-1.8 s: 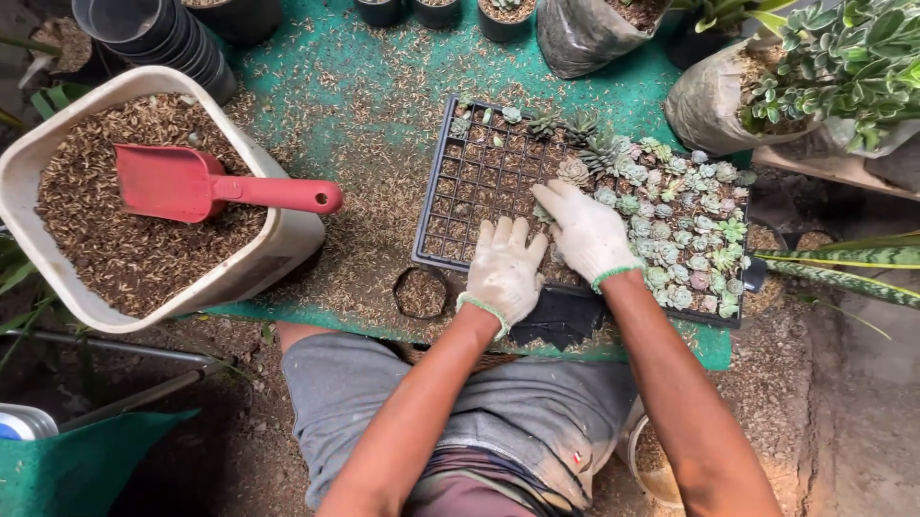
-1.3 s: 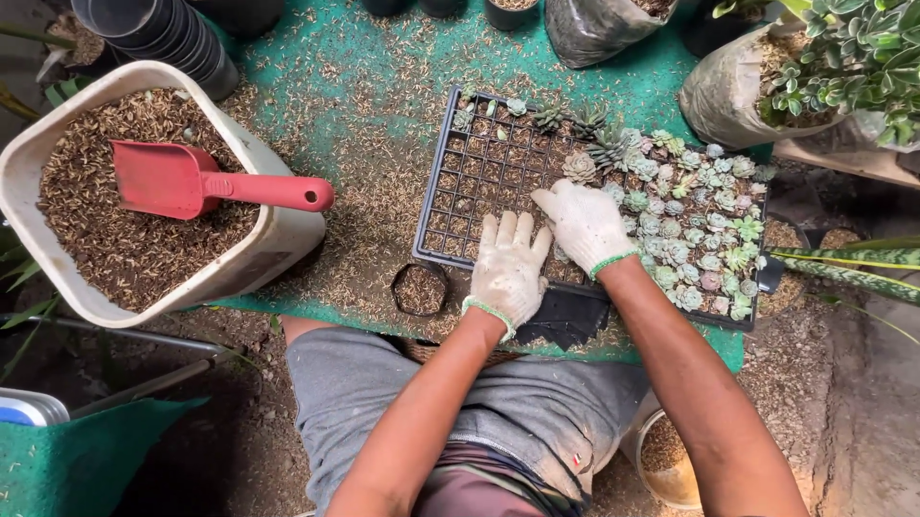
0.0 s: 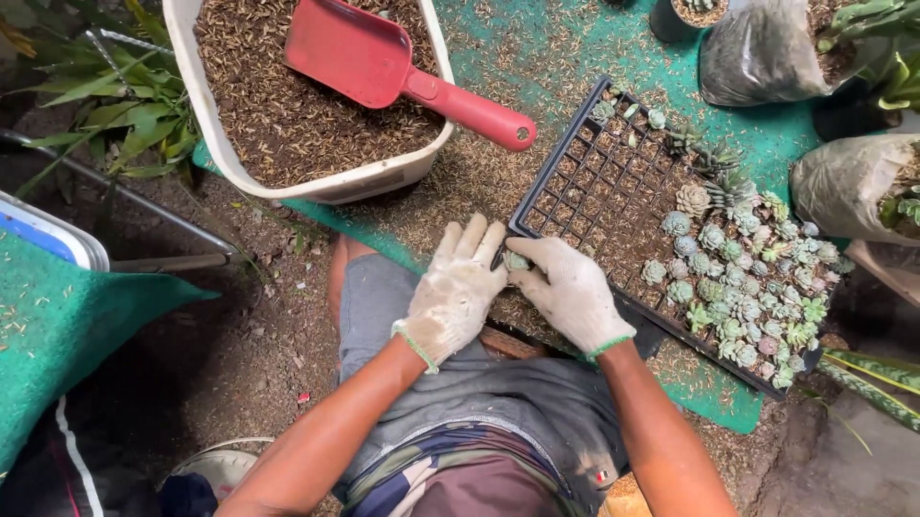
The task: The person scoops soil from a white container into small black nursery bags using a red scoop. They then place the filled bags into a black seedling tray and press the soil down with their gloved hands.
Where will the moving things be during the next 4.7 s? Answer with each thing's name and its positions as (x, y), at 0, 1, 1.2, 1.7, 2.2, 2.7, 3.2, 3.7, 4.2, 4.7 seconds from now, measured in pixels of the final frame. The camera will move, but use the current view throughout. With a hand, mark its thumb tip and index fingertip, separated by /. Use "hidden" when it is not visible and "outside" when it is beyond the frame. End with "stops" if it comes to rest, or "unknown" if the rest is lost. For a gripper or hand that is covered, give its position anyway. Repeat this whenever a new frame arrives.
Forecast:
small black nursery bag with soil: (509, 269) (506, 256) (508, 249) (513, 261) stops
left hand: (485, 287)/(506, 260) (494, 286)/(504, 257) (501, 283)/(507, 255) (513, 261)/(512, 244) (509, 265)/(507, 252) (507, 254)/(503, 236) (516, 251)/(504, 239) (505, 242)/(503, 237) (481, 254)/(492, 218) (500, 285)/(510, 223)
right hand: (517, 272)/(512, 237) (514, 278)/(522, 264) (511, 277)/(522, 264) (523, 271)/(524, 251) (520, 276)/(526, 246) (541, 256)/(544, 244) (529, 269)/(536, 248) (534, 256)/(533, 249) (563, 279)/(554, 244) (508, 287)/(540, 232)

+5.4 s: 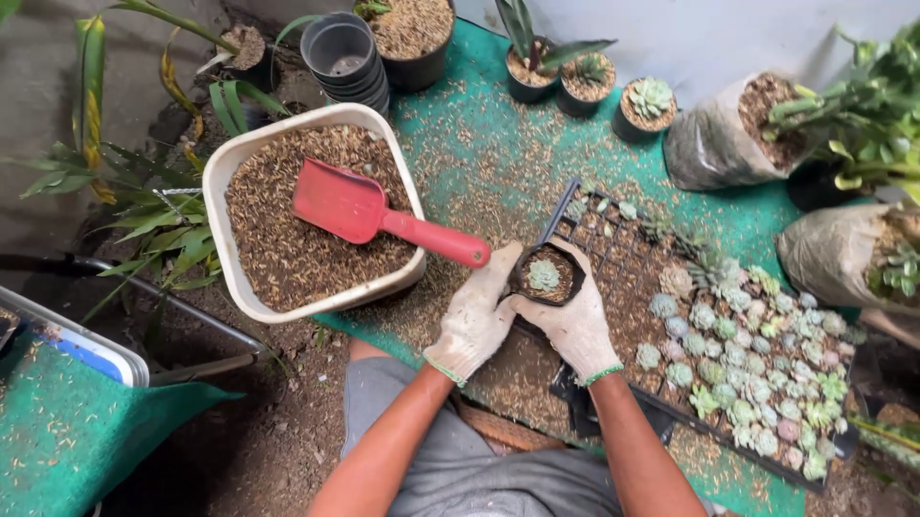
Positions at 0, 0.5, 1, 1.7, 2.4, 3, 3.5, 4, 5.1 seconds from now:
small green succulent: (543, 274) (522, 177) (424, 101) (412, 89) (412, 89) (412, 89) (412, 89) (412, 89) hidden
small black nursery bag with soil: (546, 277) (526, 181) (431, 109) (421, 100) (417, 111) stops
black plastic nursery bag: hidden hidden hidden hidden hidden hidden hidden (591, 402) (580, 386)
left hand: (515, 297)/(518, 243) (503, 268)/(497, 239) (503, 254)/(489, 223) (490, 253)/(476, 220) (511, 267)/(494, 232) (503, 269)/(487, 265) (524, 303)/(511, 268) (573, 420)/(578, 384) (559, 396)/(545, 334)
right hand: (511, 298)/(555, 241) (487, 194)/(529, 155) (400, 117)/(437, 90) (392, 101)/(430, 80) (424, 130)/(457, 105) (557, 230)/(533, 243) (553, 336)/(538, 308) (604, 411)/(612, 389) (611, 420)/(641, 385)

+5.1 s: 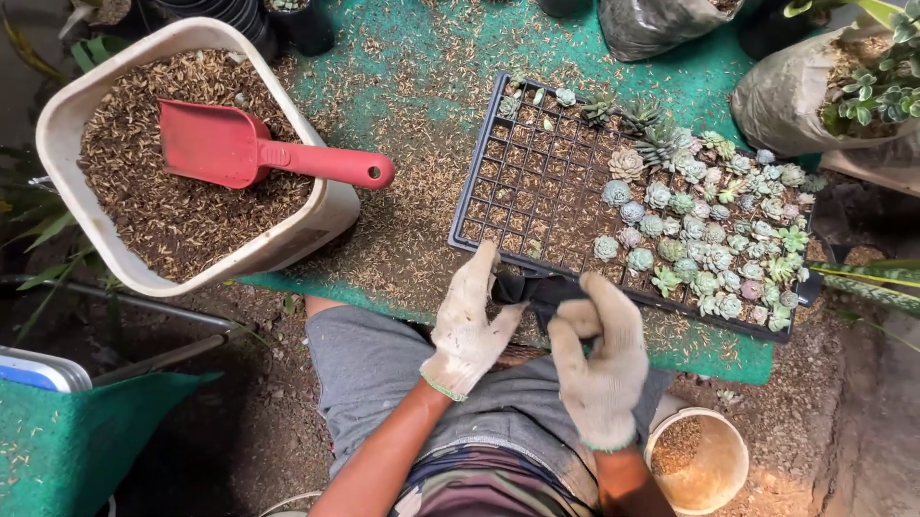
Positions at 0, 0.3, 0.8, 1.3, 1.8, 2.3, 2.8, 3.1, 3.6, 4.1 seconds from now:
black plastic nursery bag: (526, 290) (509, 291) (501, 299) (492, 294) (480, 293) (485, 286) (493, 286) (498, 294) (497, 283) (498, 283)
left hand: (512, 305)/(485, 246) (503, 313)/(479, 249) (493, 296)/(472, 242) (497, 320)/(463, 255) (480, 317)/(453, 250) (475, 283)/(476, 261) (477, 289)/(480, 265) (476, 297)/(491, 269) (483, 287)/(482, 265) (482, 295)/(474, 258)
right hand: (556, 316)/(581, 274) (531, 326)/(529, 301) (504, 337)/(504, 326) (507, 317)/(503, 300) (519, 280)/(514, 273) (525, 289)/(522, 272) (531, 311)/(513, 297) (519, 307)/(516, 295) (513, 293)/(517, 290) (513, 295)/(529, 290)

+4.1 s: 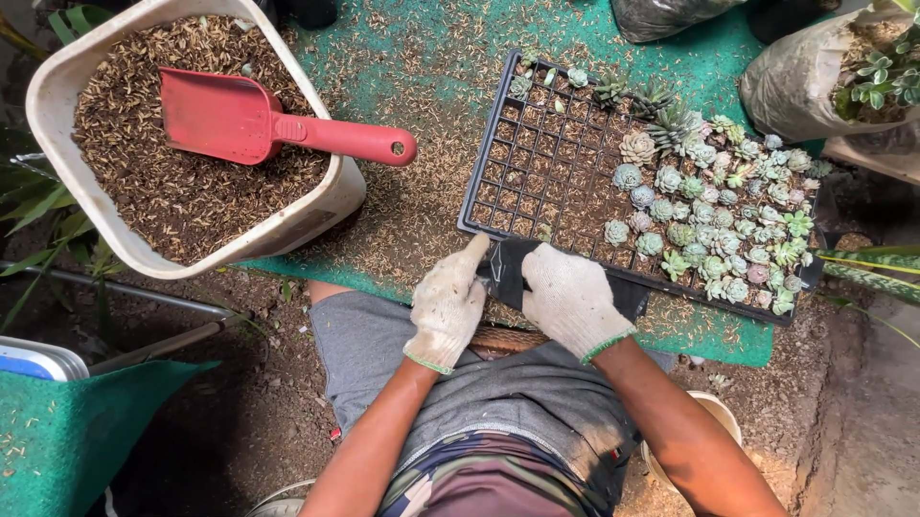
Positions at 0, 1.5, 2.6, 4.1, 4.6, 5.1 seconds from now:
black plastic nursery bag: (506, 270) (70, 242) (191, 107) (166, 123) (142, 126) (70, 132)
red plastic scoop: (257, 122) (249, 123) (293, 181) (275, 70) (143, 80) (211, 64)
left hand: (489, 282)/(482, 244) (120, 236)/(41, 221) (235, 131)/(185, 120) (184, 165)/(161, 104) (150, 112)/(138, 99) (142, 164)/(22, 97)
right hand: (521, 282)/(537, 277) (294, 153)/(325, 145) (318, 213)/(318, 165) (335, 104)/(318, 24) (241, 121)/(222, 80) (292, 89)/(273, 83)

